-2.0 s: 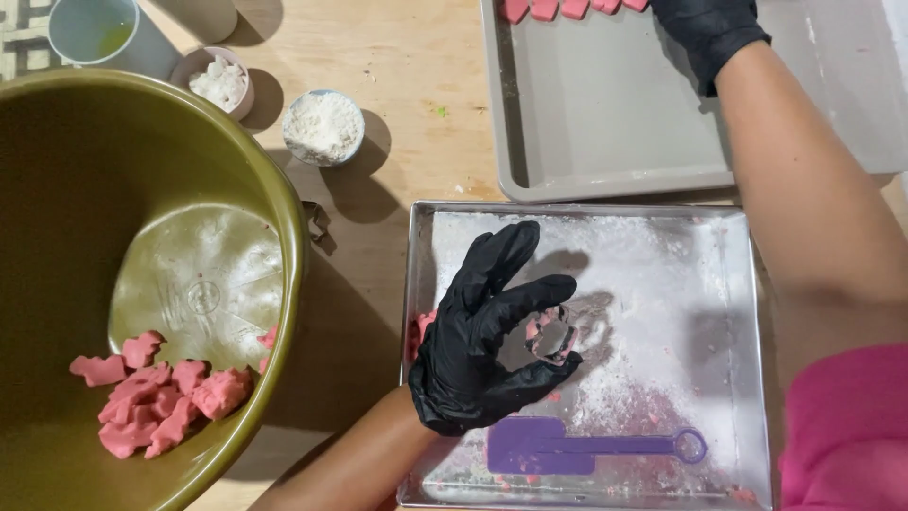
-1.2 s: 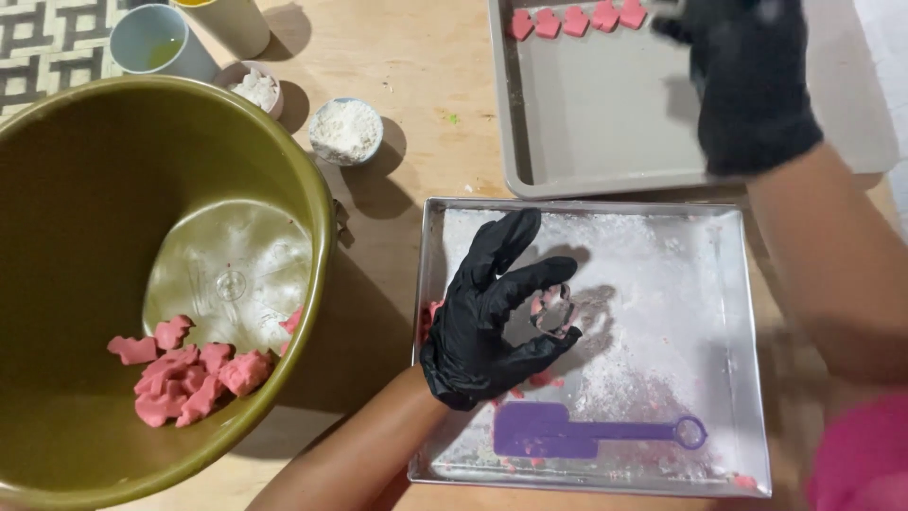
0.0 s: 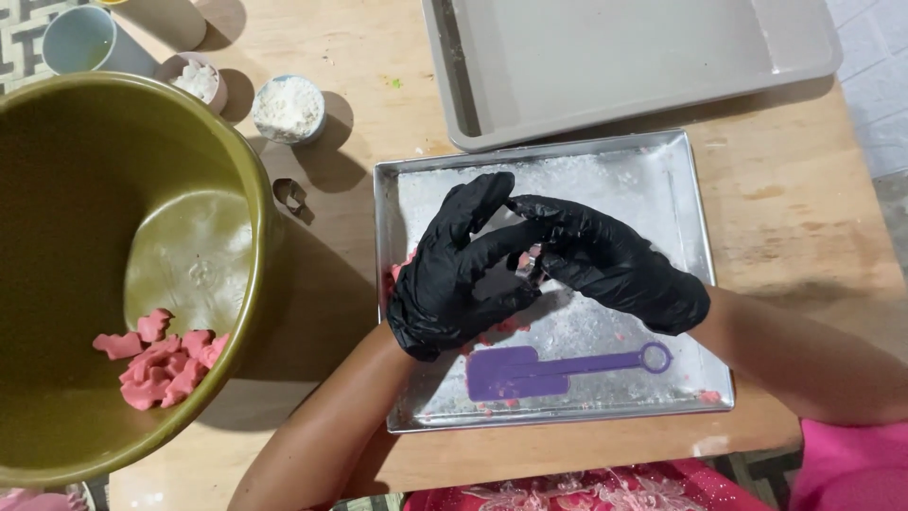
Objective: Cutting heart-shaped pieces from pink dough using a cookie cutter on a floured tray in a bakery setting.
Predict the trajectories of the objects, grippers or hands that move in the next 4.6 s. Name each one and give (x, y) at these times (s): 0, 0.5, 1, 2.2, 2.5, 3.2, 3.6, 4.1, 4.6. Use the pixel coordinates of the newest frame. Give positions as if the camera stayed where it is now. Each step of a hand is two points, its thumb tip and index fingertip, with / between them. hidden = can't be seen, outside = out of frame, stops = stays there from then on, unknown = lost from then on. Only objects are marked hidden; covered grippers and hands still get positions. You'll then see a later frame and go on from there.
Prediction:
left hand: (533, 287)/(537, 220) (531, 271)/(534, 232) (527, 266)/(525, 238) (522, 265)/(515, 260) (525, 267)/(516, 260) (519, 264)/(518, 241) (508, 258)/(515, 232) (521, 260)/(523, 235) (524, 264)/(523, 251)

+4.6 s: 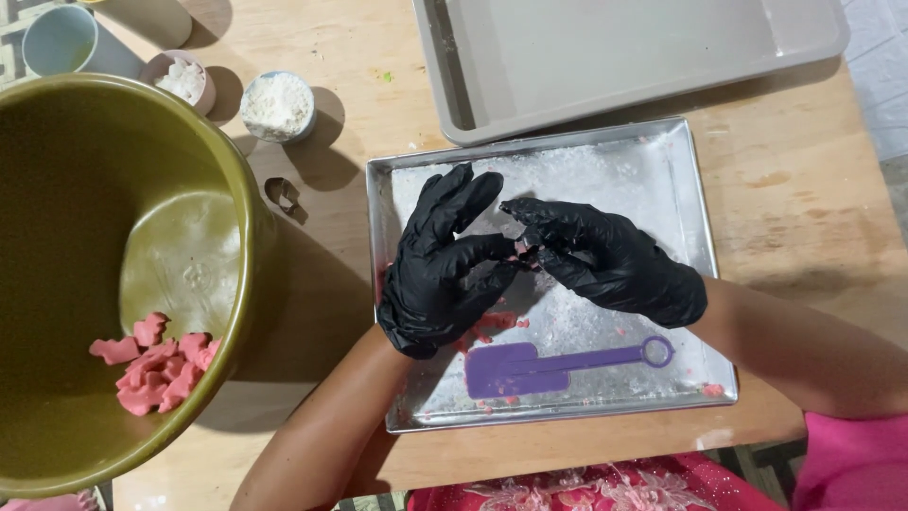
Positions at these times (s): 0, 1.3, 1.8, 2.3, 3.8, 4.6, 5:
metal cookie cutter with pink residue: (525, 250) (517, 267) (508, 275) (514, 267) stops
left hand: (517, 260)/(516, 246) (489, 254)/(501, 237) (469, 252)/(479, 226) (453, 254)/(469, 226) (471, 249)/(484, 225) (459, 254)/(477, 229) (458, 253)/(474, 229)
right hand: (530, 246)/(515, 198) (528, 273)/(511, 238) (534, 293)/(508, 264) (461, 351)/(427, 335) (469, 379)/(452, 355) (540, 346)/(490, 339) (551, 345)/(514, 326)

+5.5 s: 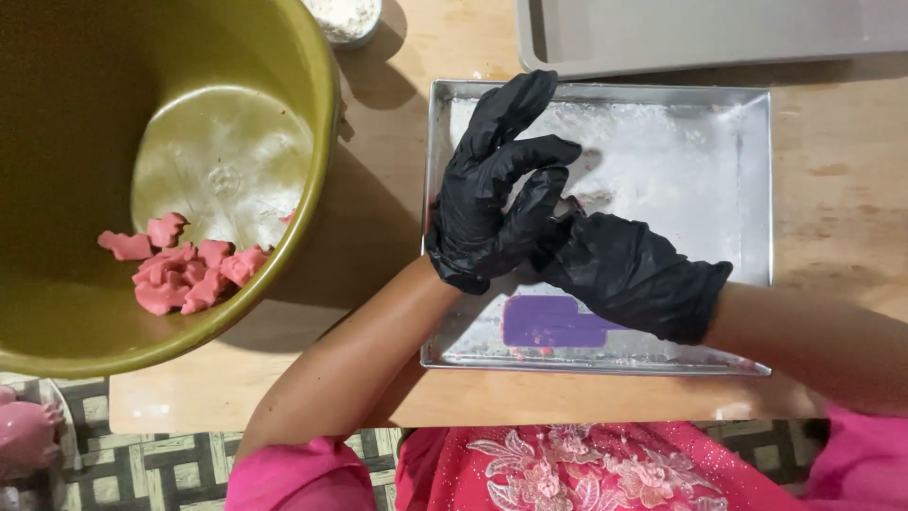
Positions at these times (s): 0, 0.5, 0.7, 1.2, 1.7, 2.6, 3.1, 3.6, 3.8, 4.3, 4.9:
small piece of pink dough: hidden hidden hidden (611, 256) (644, 224) (653, 245) (649, 216) (650, 216) (653, 219) (633, 226) (634, 210)
left hand: (548, 167)/(571, 146) (519, 144)/(543, 125) (525, 139)/(545, 115) (540, 138)/(559, 116) (524, 227)/(535, 200) (450, 191)/(454, 161) (442, 195)/(446, 167) stops
right hand: (538, 271)/(529, 249) (523, 244)/(485, 246) (525, 278)/(510, 268) (628, 263)/(594, 237) (611, 245)/(606, 236) (638, 209)/(635, 231) (640, 204)/(615, 190) (627, 219)/(606, 220) (627, 217)/(613, 229) (640, 209)/(599, 206) (624, 246)/(589, 175)

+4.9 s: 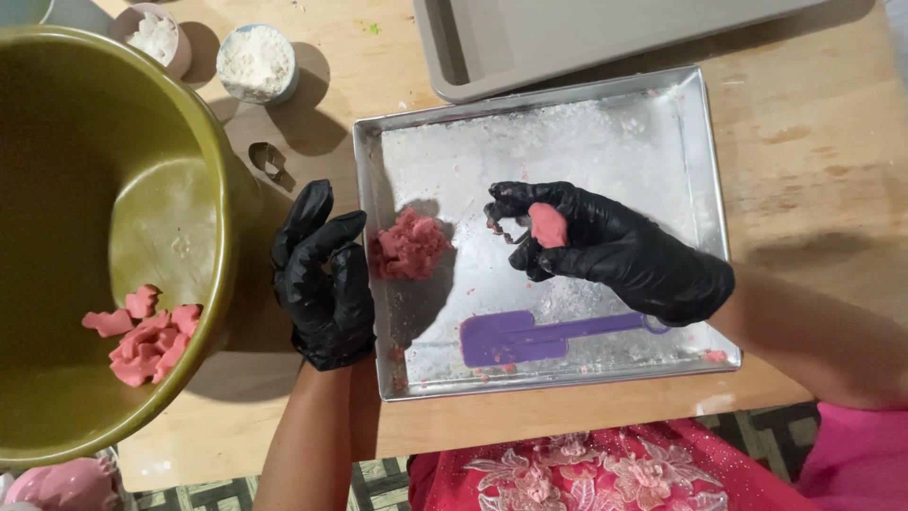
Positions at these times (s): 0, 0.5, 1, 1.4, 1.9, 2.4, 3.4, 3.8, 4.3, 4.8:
small piece of pink dough: (548, 226) (557, 229) (554, 228) (560, 223) (561, 241) (541, 229) (544, 237) (540, 244) (541, 249) (548, 247)
right hand: (540, 265)/(502, 196) (540, 257)/(508, 215) (537, 248)/(512, 221) (541, 238)/(521, 227) (532, 261)/(526, 256) (534, 236)/(501, 204) (533, 250)/(504, 214) (529, 257)/(502, 225) (530, 261)/(501, 230) (534, 267)/(507, 245)

